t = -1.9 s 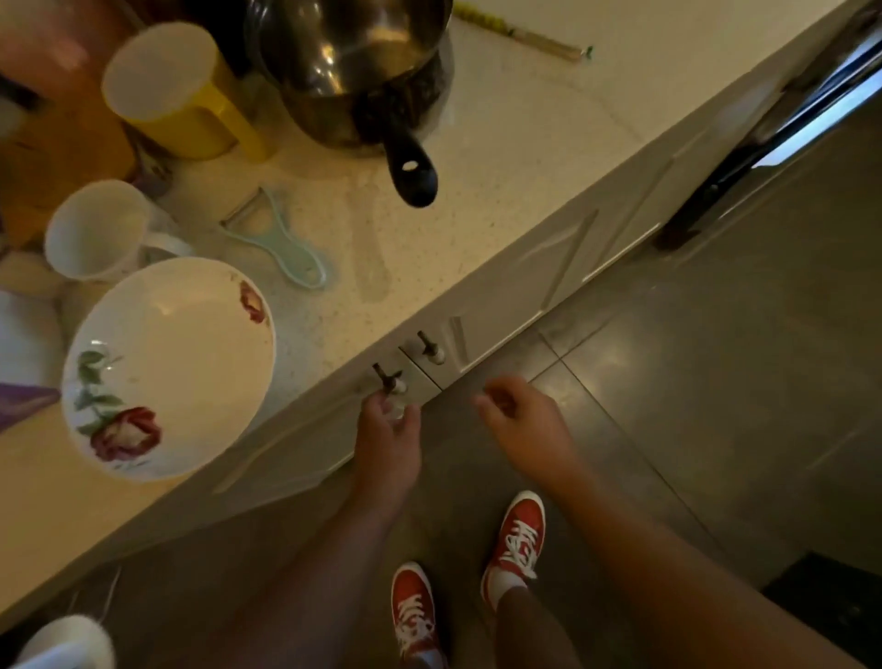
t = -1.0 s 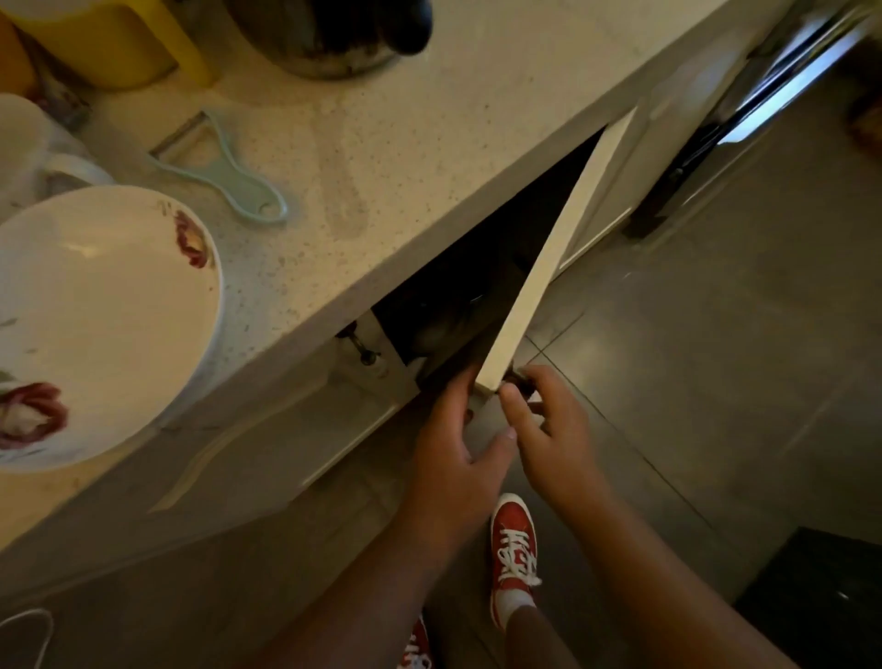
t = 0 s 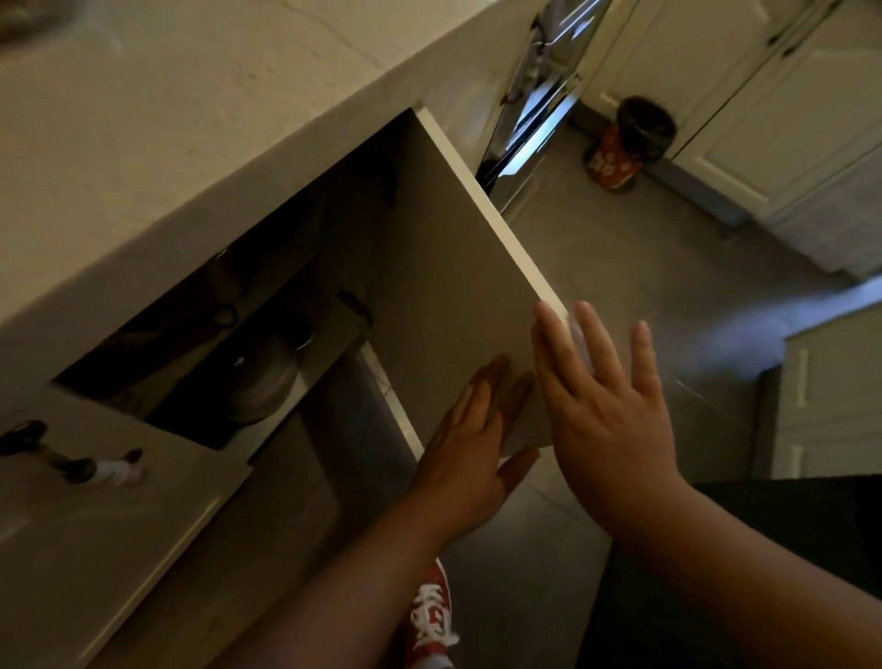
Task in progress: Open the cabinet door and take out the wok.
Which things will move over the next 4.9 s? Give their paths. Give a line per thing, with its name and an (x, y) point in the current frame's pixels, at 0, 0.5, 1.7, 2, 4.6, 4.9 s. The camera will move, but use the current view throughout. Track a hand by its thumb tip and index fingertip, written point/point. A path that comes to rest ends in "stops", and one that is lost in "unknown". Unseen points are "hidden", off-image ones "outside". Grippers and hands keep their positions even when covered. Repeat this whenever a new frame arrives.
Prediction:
white cabinet door: (462, 297) (520, 254) (372, 340) stops
white cabinet door: (96, 531) hidden outside outside outside outside
left hand: (542, 442)/(519, 362) (499, 337)/(506, 284) (129, 470)/(105, 453) (117, 468)/(135, 450) outside outside
right hand: (562, 437)/(536, 339) (562, 317)/(591, 256) (169, 363)/(148, 329) (128, 378)/(124, 356) outside (132, 583)/(126, 523)

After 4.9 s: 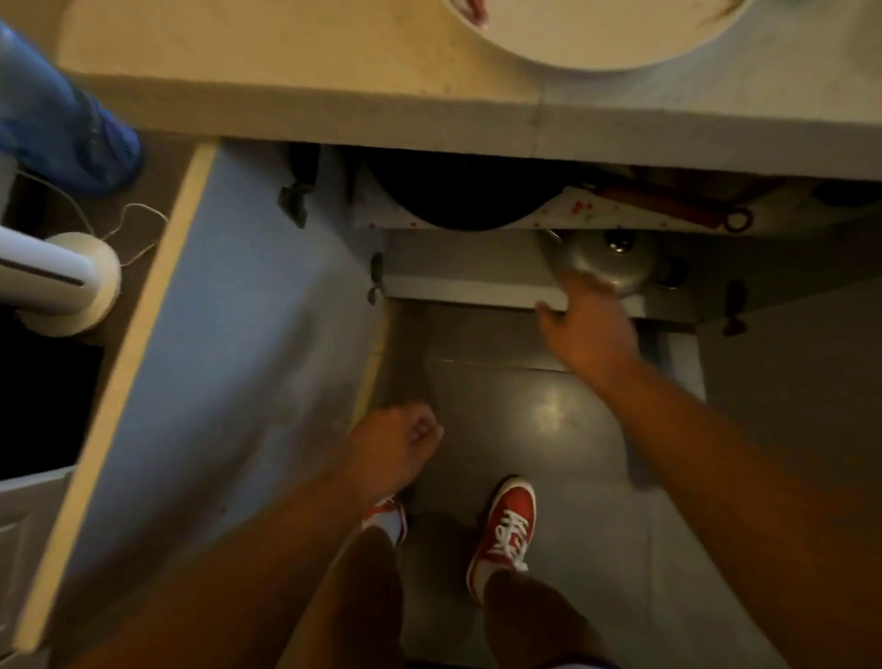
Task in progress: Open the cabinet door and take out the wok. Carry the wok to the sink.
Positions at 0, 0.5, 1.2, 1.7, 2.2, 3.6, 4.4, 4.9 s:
black wok with wooden handle: (469, 186) (467, 182) (493, 197) (549, 262) outside hidden hidden hidden
left hand: (439, 427)/(435, 430) (449, 349)/(446, 356) (501, 363)/(502, 362) (429, 495)/(427, 498) outside unknown
right hand: (540, 306)/(559, 275) (590, 222)/(615, 184) (454, 291)/(458, 297) (430, 371)/(431, 381) (553, 533)/(550, 550) unknown

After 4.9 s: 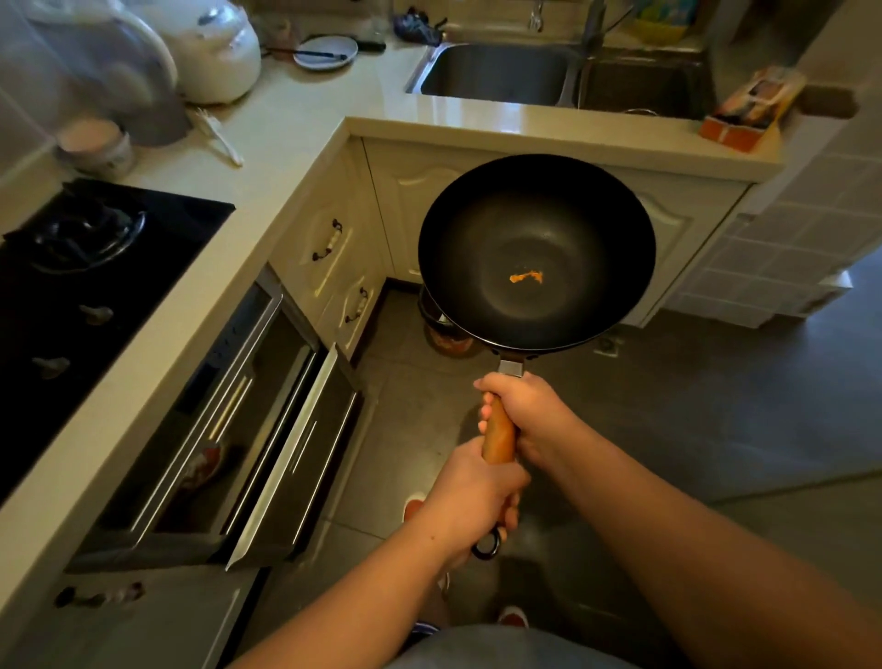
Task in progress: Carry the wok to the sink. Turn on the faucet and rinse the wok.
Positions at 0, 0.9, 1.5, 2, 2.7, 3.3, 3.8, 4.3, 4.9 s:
black wok with wooden handle: (536, 255) (496, 31) outside (490, 16) (505, 45) (510, 55) (510, 65) (507, 73) (508, 58)
left hand: (522, 490)/(518, 475) (485, 162)/(485, 154) (499, 71)/(500, 70) (487, 68)/(485, 74) (499, 74)/(501, 73) (494, 83)/(492, 95) (492, 89)/(492, 100) (488, 99)/(483, 104) (491, 85)/(489, 94)
right hand: (473, 386)/(480, 386) (456, 132)/(462, 128) (467, 63)/(475, 52) (465, 67)/(466, 62) (476, 87)/(475, 90) (525, 66)/(523, 64) (610, 31)/(615, 28) (607, 28)/(615, 29) (585, 38)/(596, 30)

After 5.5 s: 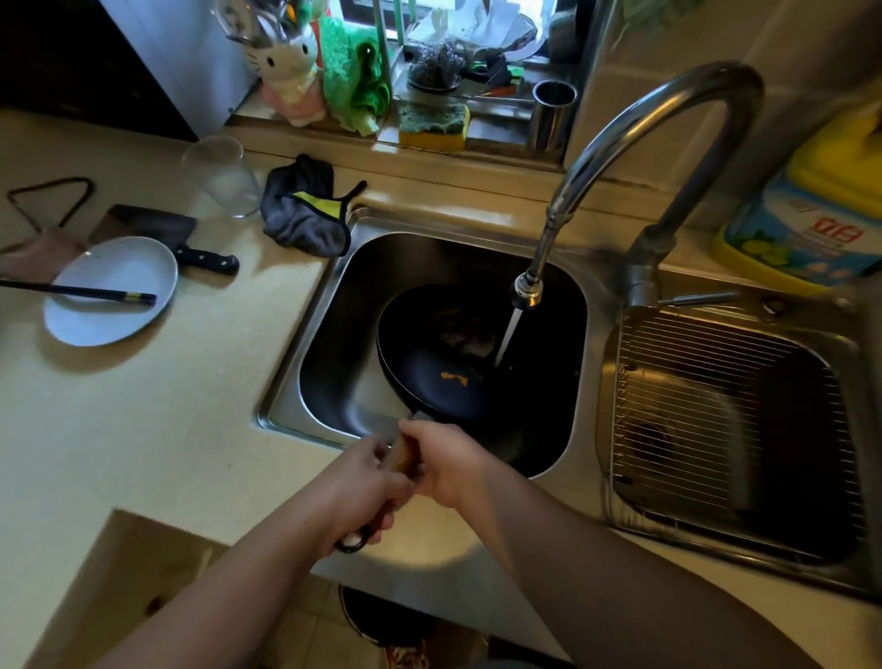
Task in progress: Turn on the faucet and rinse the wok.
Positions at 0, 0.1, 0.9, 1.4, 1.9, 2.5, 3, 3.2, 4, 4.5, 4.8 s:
black wok with wooden handle: (455, 355) (465, 348) (456, 343) (445, 304) (450, 324) (475, 307) (431, 318) (414, 331) (378, 338) (437, 338) (461, 327)
left hand: (412, 491)/(412, 460) (408, 508)/(407, 473) (387, 553)/(396, 508) (408, 525)/(398, 467) (388, 517)/(391, 476) (395, 524)/(402, 476) (394, 531)/(387, 484) (379, 533)/(368, 509) (424, 465)/(445, 494) (483, 439)/(475, 424) (504, 452)/(503, 444)
right hand: (396, 428)/(391, 438) (388, 435)/(388, 445) (373, 459)/(380, 465) (377, 459)/(384, 451) (371, 451)/(370, 450) (378, 446)/(389, 443) (365, 470)/(367, 469) (344, 479)/(350, 476) (367, 445)/(370, 456) (438, 391)/(437, 408) (461, 388)/(474, 412)

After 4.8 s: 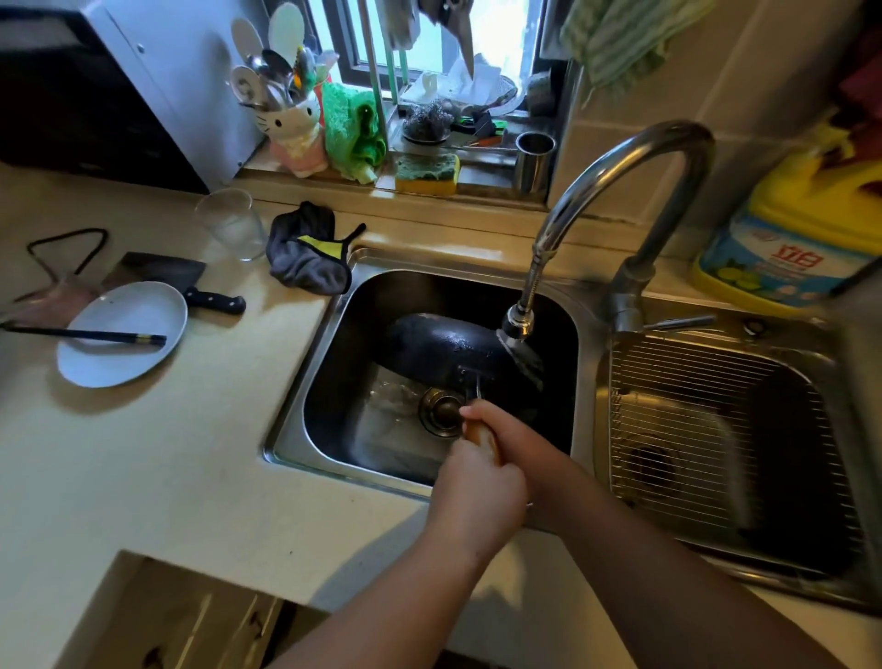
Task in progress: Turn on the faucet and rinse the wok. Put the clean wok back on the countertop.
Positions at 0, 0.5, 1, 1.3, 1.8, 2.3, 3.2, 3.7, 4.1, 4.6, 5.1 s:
black wok with wooden handle: (459, 356) (485, 357) (490, 391) (514, 386) (501, 363) (461, 368) (394, 363) (388, 334) (403, 322) (383, 330) (316, 354)
left hand: (504, 474)/(503, 467) (474, 498)/(467, 481) (362, 469)/(379, 459) (362, 381)/(386, 381) (372, 359)/(373, 360) (372, 434)/(377, 448) (383, 499)/(396, 496) (364, 515)/(368, 496) (373, 519)/(380, 497) (376, 566)/(372, 518) (323, 653)/(302, 666)
right hand: (460, 414)/(474, 437) (456, 433)/(467, 457) (394, 409)/(372, 432) (413, 356)/(381, 372) (404, 324)/(383, 347) (372, 383)/(372, 408) (348, 451)/(361, 465) (558, 391)/(558, 417) (680, 312)/(664, 335) (582, 386)/(572, 413) (274, 557)/(278, 575)

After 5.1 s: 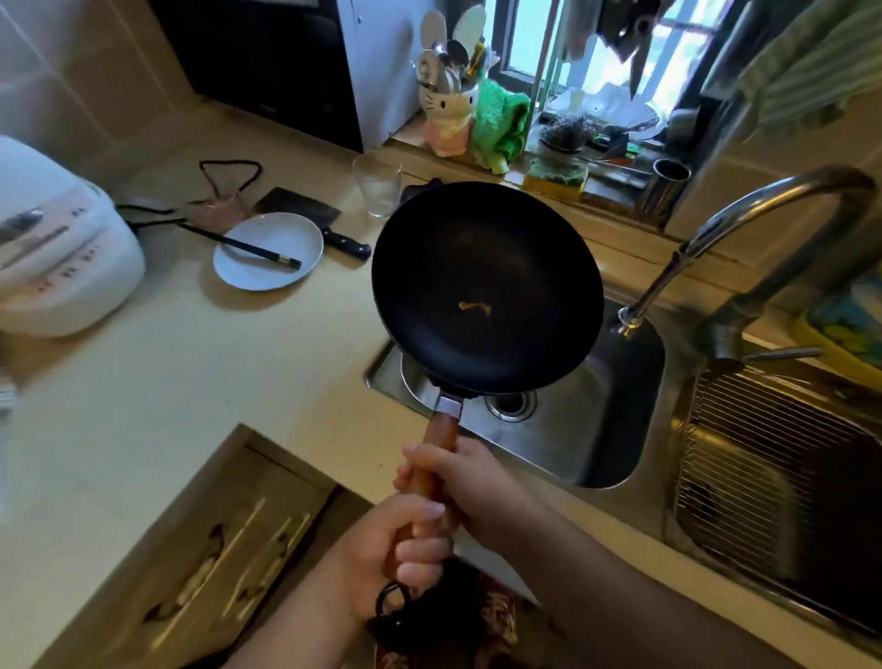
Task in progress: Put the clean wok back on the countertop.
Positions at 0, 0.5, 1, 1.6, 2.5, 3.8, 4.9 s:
black wok with wooden handle: (487, 290) (458, 318) (206, 457) hidden hidden hidden hidden
left hand: (457, 520)/(432, 529) (493, 586)/(483, 556) outside outside unknown
right hand: (405, 448)/(401, 465) (419, 498)/(419, 501) outside unknown

